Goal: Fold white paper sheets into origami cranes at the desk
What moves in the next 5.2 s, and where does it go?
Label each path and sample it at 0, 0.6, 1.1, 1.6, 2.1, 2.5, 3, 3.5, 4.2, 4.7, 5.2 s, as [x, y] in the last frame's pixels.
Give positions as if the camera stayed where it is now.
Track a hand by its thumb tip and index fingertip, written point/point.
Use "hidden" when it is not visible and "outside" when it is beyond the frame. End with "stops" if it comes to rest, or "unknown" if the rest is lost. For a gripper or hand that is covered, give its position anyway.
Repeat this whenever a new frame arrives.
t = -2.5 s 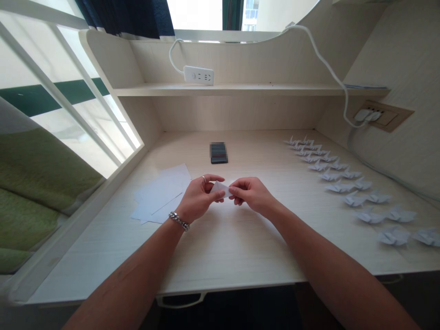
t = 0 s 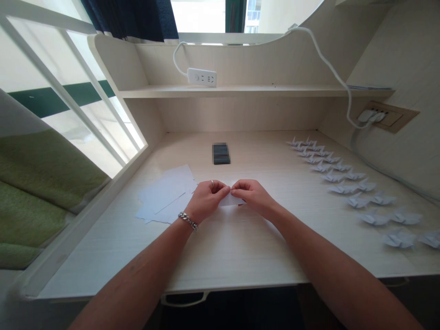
folded white origami paper: [230, 199] [208, 186] [224, 193] [233, 199] [235, 196] [234, 196] [227, 183] [228, 188] stops
left hand: [233, 188]/[230, 194] [209, 174]/[204, 177] [223, 183]/[220, 188] [227, 193]/[227, 194] [229, 192]/[227, 196] [232, 194]/[230, 199] [231, 189]/[226, 188] [232, 192]/[231, 195] [229, 190]/[229, 190] [225, 184]/[221, 185] [231, 183]/[231, 183]
right hand: [231, 192]/[232, 196] [241, 186]/[244, 190] [235, 183]/[237, 186] [238, 182]/[240, 186] [240, 180]/[243, 184] [237, 178]/[237, 184] [231, 186]/[228, 186] [229, 191]/[226, 189] [230, 188]/[226, 188] [230, 191]/[229, 193] [232, 187]/[224, 184]

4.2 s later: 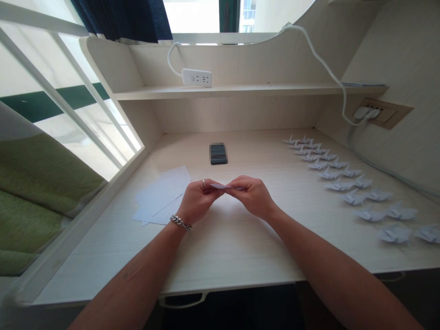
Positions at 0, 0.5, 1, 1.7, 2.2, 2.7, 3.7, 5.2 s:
folded white origami paper: [223, 187] [226, 191] [225, 190] [216, 180] [219, 181] [221, 181] [226, 183] [234, 192]
left hand: [226, 191]/[226, 191] [221, 184]/[218, 185] [227, 183]/[228, 183] [222, 181]/[220, 176] [221, 180]/[220, 173] [221, 181]/[220, 173] [229, 188]/[226, 173] [228, 191]/[226, 185]
right hand: [227, 189]/[222, 189] [226, 191]/[226, 193] [229, 187]/[221, 184] [226, 188]/[223, 183] [226, 187]/[224, 182] [226, 187]/[224, 181] [230, 187]/[227, 186] [233, 188]/[230, 184]

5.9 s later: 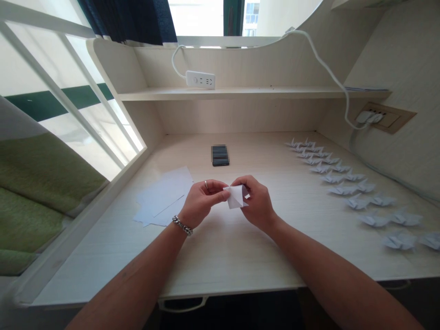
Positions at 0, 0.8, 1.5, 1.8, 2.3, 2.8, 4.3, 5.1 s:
folded white origami paper: [235, 196] [233, 194] [235, 196] [234, 195] [231, 187] [229, 186] [228, 192] [233, 186]
left hand: [231, 194]/[229, 189] [228, 189]/[226, 189] [229, 194]/[226, 192] [229, 192]/[227, 191] [227, 190]/[220, 189] [232, 194]/[224, 183] [229, 190]/[225, 184] [234, 194]/[228, 196]
right hand: [233, 193]/[233, 188] [232, 191]/[231, 186] [232, 192]/[230, 188] [232, 191]/[231, 186] [232, 185]/[235, 177] [231, 186]/[233, 180] [231, 186]/[235, 181] [231, 184]/[235, 177]

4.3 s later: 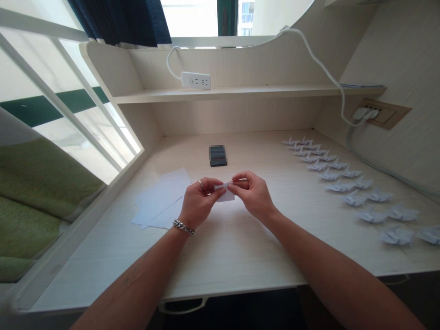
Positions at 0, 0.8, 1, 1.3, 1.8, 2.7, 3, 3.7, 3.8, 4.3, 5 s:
folded white origami paper: [225, 192] [230, 187] [232, 184] [231, 184] [233, 182] [229, 190] [228, 192] [227, 193] [227, 192] [227, 193] [229, 198]
left hand: [226, 190]/[222, 185] [231, 194]/[226, 196] [233, 197]/[227, 195] [232, 194]/[227, 197] [230, 190]/[226, 193] [229, 193]/[220, 199] [229, 193]/[219, 198] [224, 184]/[219, 195] [222, 181]/[219, 194] [219, 179]/[216, 198] [226, 187]/[217, 202]
right hand: [228, 186]/[233, 182] [228, 184]/[233, 177] [232, 182]/[237, 175] [231, 183]/[236, 176] [233, 180]/[238, 175] [227, 188]/[231, 180] [227, 190]/[230, 181] [228, 186]/[232, 182] [228, 185]/[232, 182] [227, 186]/[232, 182] [227, 187]/[230, 185]

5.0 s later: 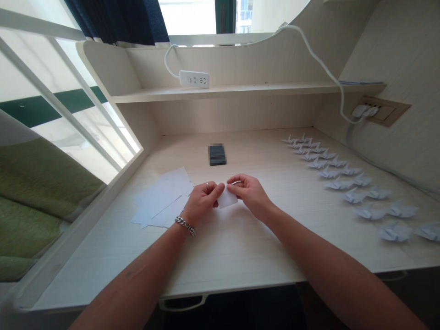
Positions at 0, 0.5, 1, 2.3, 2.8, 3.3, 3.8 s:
folded white origami paper: [228, 197] [228, 196] [228, 196] [222, 191] stops
left hand: [225, 185]/[216, 201] [229, 195]/[221, 204] [227, 190]/[224, 190] [217, 181]/[215, 185] [215, 180]/[212, 184] [215, 178]/[212, 182] [219, 179]/[216, 183]
right hand: [225, 186]/[228, 184] [225, 188]/[227, 179] [224, 186]/[223, 185] [219, 194]/[223, 184] [216, 191]/[221, 190] [225, 178]/[222, 189] [224, 178]/[223, 185]

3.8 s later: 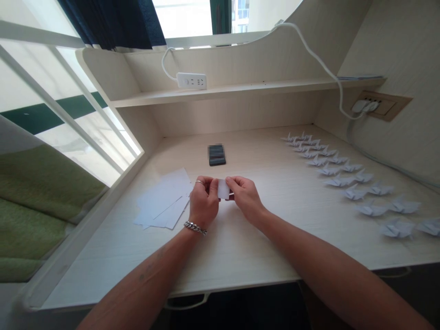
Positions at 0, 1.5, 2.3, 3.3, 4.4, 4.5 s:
left hand: [218, 179]/[215, 183] [219, 180]/[214, 186] [221, 181]/[216, 187] [220, 184]/[217, 188] [225, 193]/[222, 191] [224, 190]/[221, 188]
right hand: [223, 178]/[222, 185] [224, 182]/[228, 195] [221, 186]/[228, 194] [232, 174]/[232, 176] [221, 193]/[224, 193] [219, 190]/[224, 191]

